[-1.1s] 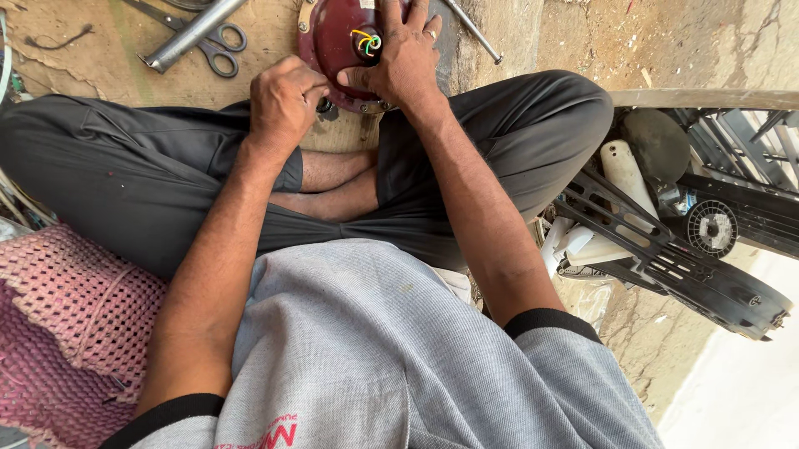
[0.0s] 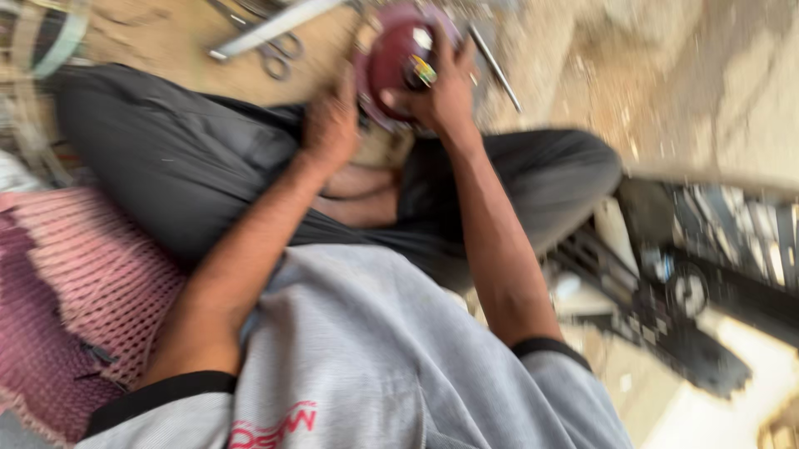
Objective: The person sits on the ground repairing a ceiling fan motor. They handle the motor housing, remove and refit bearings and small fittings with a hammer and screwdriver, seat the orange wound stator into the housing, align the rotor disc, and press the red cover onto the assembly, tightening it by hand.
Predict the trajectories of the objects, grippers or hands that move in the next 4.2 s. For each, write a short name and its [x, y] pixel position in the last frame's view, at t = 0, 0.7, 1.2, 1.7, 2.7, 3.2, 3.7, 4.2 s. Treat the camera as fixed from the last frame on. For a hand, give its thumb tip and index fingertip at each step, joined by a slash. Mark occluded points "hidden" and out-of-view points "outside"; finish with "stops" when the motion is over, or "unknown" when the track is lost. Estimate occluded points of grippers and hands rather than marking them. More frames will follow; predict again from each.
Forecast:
left hand: [367, 119]/[350, 47] [332, 73]/[279, 4] unknown
right hand: [381, 99]/[438, 19] [385, 89]/[446, 2] [415, 47]/[420, 12] [421, 42]/[424, 21] [408, 50]/[415, 24] [397, 96]/[449, 24] [394, 91]/[449, 19] [392, 92]/[453, 21]

